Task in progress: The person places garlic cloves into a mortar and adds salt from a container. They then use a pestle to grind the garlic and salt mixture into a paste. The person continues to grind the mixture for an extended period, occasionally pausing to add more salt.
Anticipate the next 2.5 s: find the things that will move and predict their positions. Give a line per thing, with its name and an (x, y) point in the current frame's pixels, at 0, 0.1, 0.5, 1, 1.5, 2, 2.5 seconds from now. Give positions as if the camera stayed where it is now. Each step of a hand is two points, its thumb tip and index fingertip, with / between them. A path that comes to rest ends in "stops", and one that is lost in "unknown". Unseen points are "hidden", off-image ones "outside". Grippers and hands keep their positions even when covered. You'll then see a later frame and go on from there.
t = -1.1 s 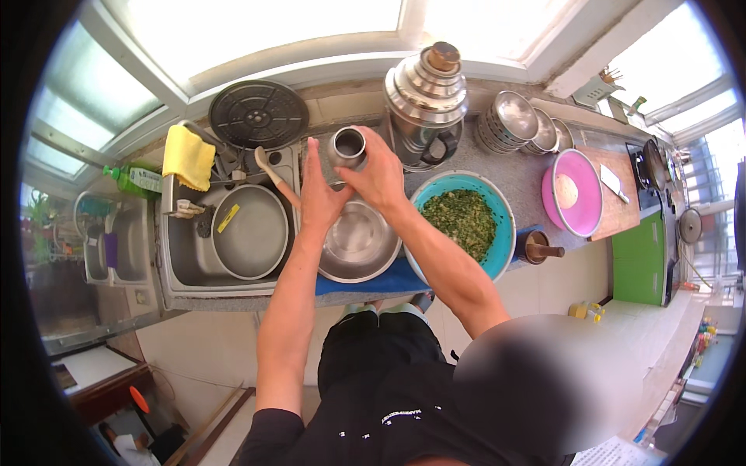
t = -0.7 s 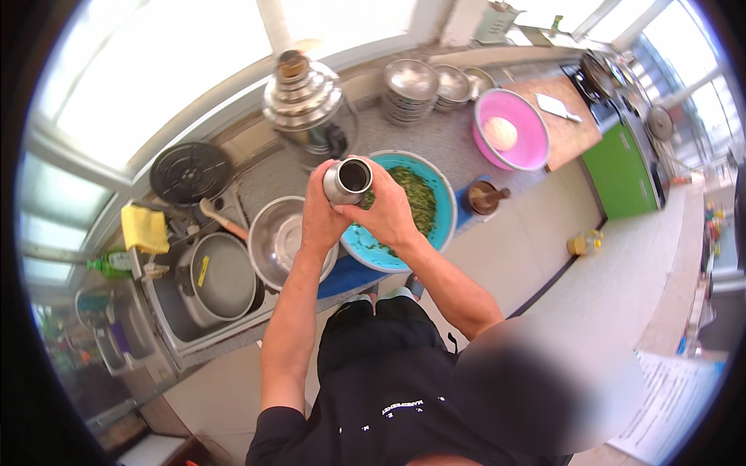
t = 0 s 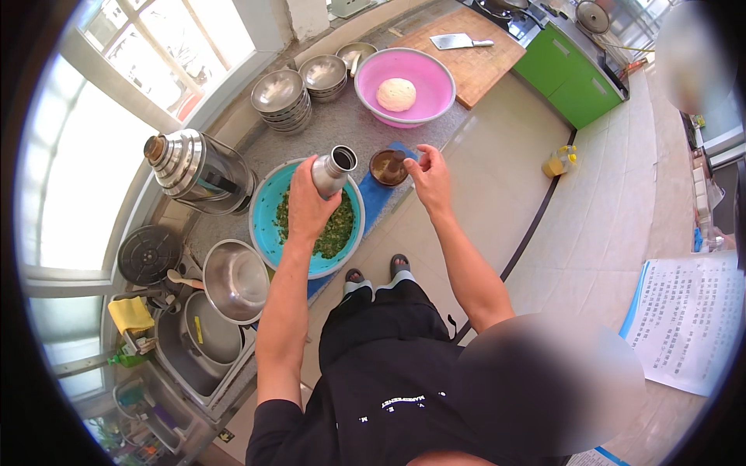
left hand: (337, 191)/(314, 155) (339, 190)/(319, 154) (341, 189)/(332, 152) (340, 188)/(341, 151) stops
right hand: (402, 159)/(418, 150) (394, 161)/(410, 149) (390, 158)/(398, 154) (397, 154)/(404, 150) (399, 155)/(405, 150) (398, 155)/(405, 150) (387, 168)/(392, 157)

